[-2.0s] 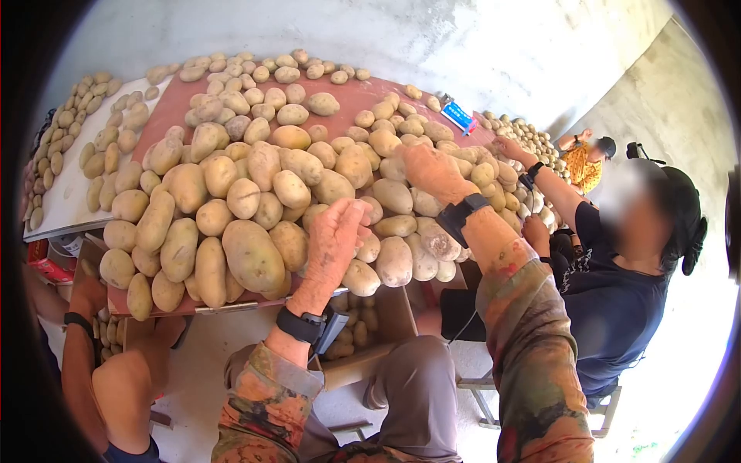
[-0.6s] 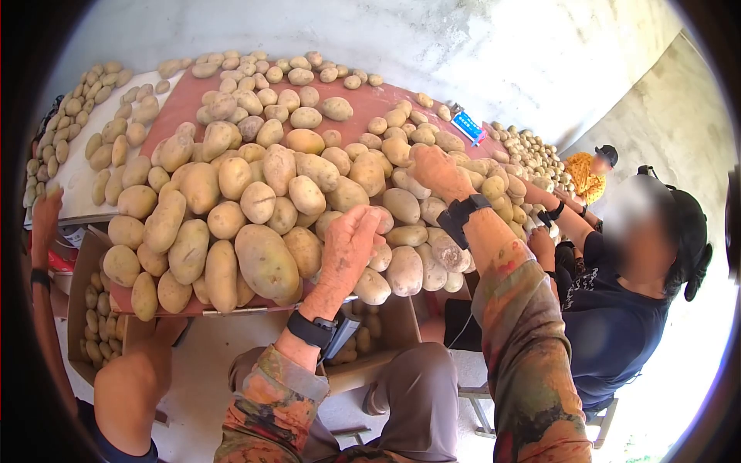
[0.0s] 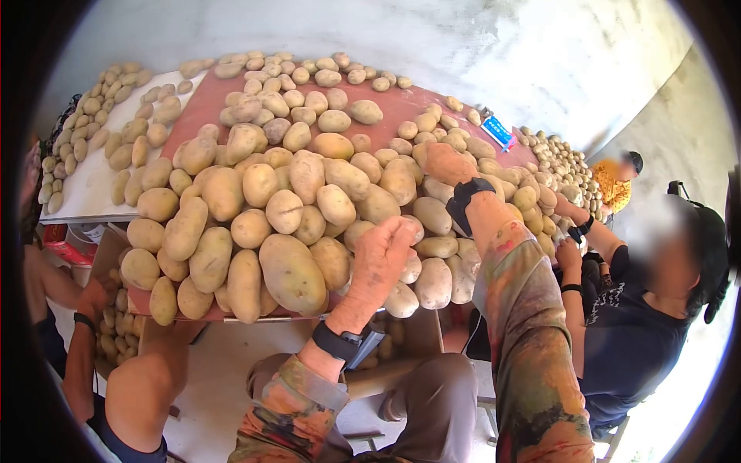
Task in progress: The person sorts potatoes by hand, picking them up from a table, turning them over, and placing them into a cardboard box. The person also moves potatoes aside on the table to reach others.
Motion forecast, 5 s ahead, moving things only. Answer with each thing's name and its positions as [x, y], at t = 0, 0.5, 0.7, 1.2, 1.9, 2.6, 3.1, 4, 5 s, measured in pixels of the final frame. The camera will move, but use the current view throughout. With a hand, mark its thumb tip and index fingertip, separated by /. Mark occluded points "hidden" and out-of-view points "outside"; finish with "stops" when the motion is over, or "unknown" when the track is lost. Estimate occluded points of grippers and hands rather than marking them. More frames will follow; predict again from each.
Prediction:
oblong yellow potato: [424, 155] [423, 154] [422, 152] [426, 137] [468, 216] [466, 224] stops
left hand: [411, 225]/[418, 232] [411, 225]/[417, 231] [411, 225]/[418, 231] [413, 224]/[419, 230] [428, 245]/[431, 250] [442, 281]/[437, 279] [444, 288]/[441, 286] [448, 291]/[444, 288] [431, 293]/[427, 289]
right hand: [430, 161]/[430, 154] [426, 161]/[420, 151] [425, 161]/[418, 145] [429, 147]/[429, 124] [479, 235]/[476, 201] [480, 260]/[498, 227] [463, 279]/[477, 246] [462, 281]/[475, 249] [453, 296]/[461, 265]

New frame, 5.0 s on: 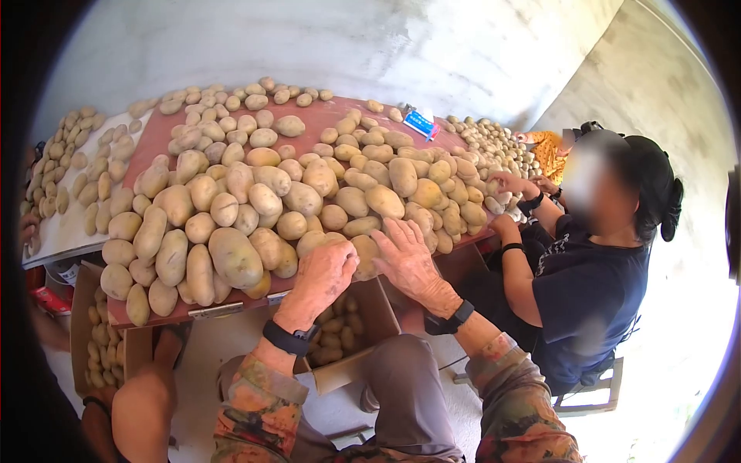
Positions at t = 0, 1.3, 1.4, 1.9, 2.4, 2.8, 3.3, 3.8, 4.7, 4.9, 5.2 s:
pale oval potato: [310, 244] [310, 244] [310, 244] [310, 244] [310, 244] [310, 244] [326, 229] [360, 236] [388, 241] stops
left hand: [354, 259]/[351, 258] [339, 243]/[338, 242] [338, 244]/[338, 243] [332, 242]/[333, 241] [328, 238]/[329, 233] [320, 254]/[331, 235] [321, 252]/[337, 235] [338, 244]/[343, 213] [379, 238]/[376, 220] stops
right hand: [378, 262]/[377, 232] outside outside/[349, 459] [340, 409]/[331, 404] [338, 358]/[324, 360] [324, 360]/[318, 354] [324, 359]/[310, 348] [324, 354]/[313, 342] [360, 340]/[353, 329] [366, 336]/[360, 326] [365, 334]/[359, 324]

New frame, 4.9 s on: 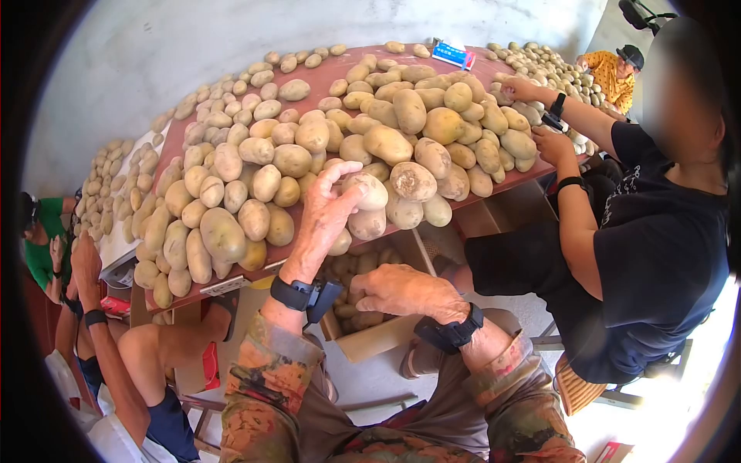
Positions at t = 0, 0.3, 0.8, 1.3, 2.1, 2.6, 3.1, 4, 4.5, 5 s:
left hand: [365, 188]/[362, 167] [374, 188]/[368, 166] [368, 194]/[359, 169] [370, 192]/[358, 163] [364, 196]/[354, 170] [309, 176]/[308, 164] [320, 187]/[321, 181] [326, 192]/[326, 186] [321, 191]/[323, 186] [305, 197]/[307, 193]
right hand: [362, 307]/[360, 294] [362, 305]/[360, 293] [368, 301]/[366, 284] [369, 301]/[373, 286] [360, 304]/[363, 290] [357, 308]/[359, 295] [358, 309]/[360, 298] [360, 307]/[358, 296] stops

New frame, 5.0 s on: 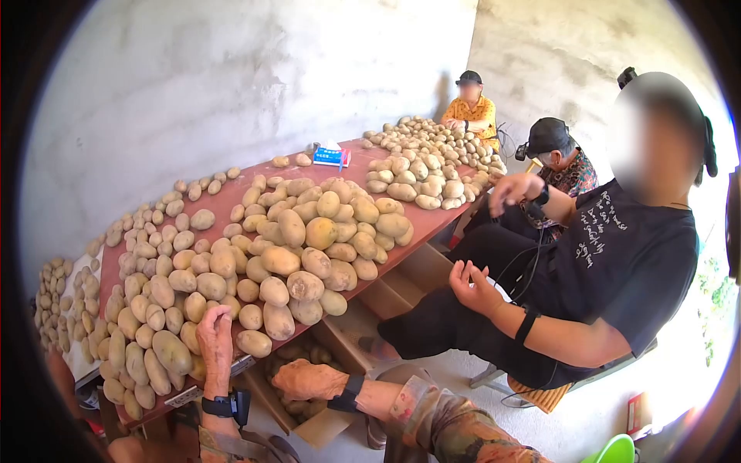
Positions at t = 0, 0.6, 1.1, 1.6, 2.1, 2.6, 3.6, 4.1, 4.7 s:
left hand: [227, 314]/[228, 310] [222, 335]/[223, 331] [229, 335]/[232, 331] [236, 337]/[238, 333] [236, 337]/[239, 332] [243, 336]/[247, 333] [239, 338]/[241, 336] [199, 437]/[192, 427] outside
right hand: [292, 393]/[290, 388] [278, 399]/[279, 397] [278, 405]/[277, 402] [281, 403]/[280, 400] [288, 401]/[287, 399] [287, 403]/[287, 400] [288, 398]/[288, 395] [268, 396]/[268, 395] [275, 415]/[271, 403]

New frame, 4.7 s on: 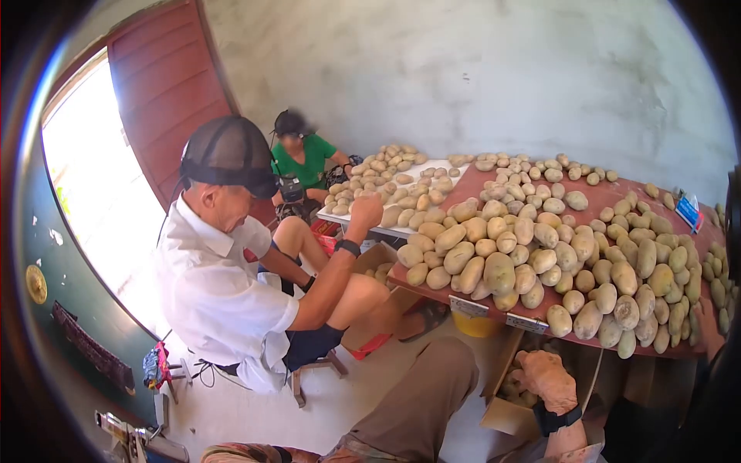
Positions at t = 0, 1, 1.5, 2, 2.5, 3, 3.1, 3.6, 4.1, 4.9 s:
left hand: [362, 414]/[362, 417] [384, 356]/[389, 357] unknown

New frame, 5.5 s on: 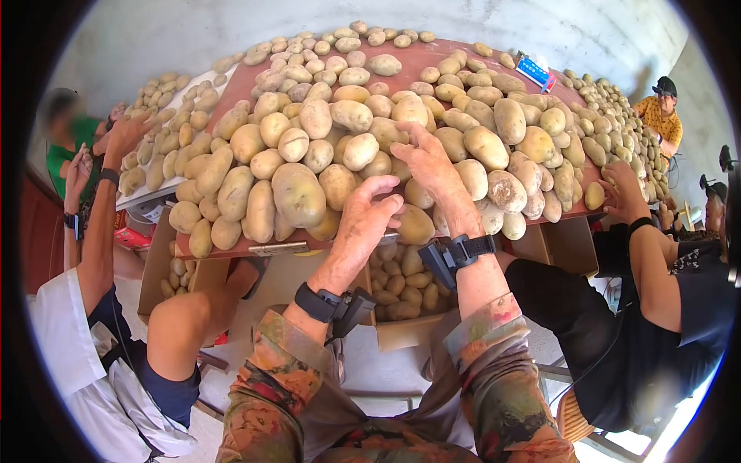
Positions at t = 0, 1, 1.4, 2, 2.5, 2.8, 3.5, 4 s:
large greyish-tan potato: [388, 134] [388, 134] [388, 134] [392, 136] [444, 136] [447, 156] [434, 170] [441, 163]
left hand: [400, 197]/[397, 182] [402, 199]/[390, 171] stops
right hand: [395, 148]/[400, 128] [388, 142]/[397, 122] [382, 148]/[390, 118] [388, 146]/[398, 121] [447, 155]/[457, 123] [446, 185]/[451, 144] [433, 196]/[435, 158] [439, 192]/[454, 146]

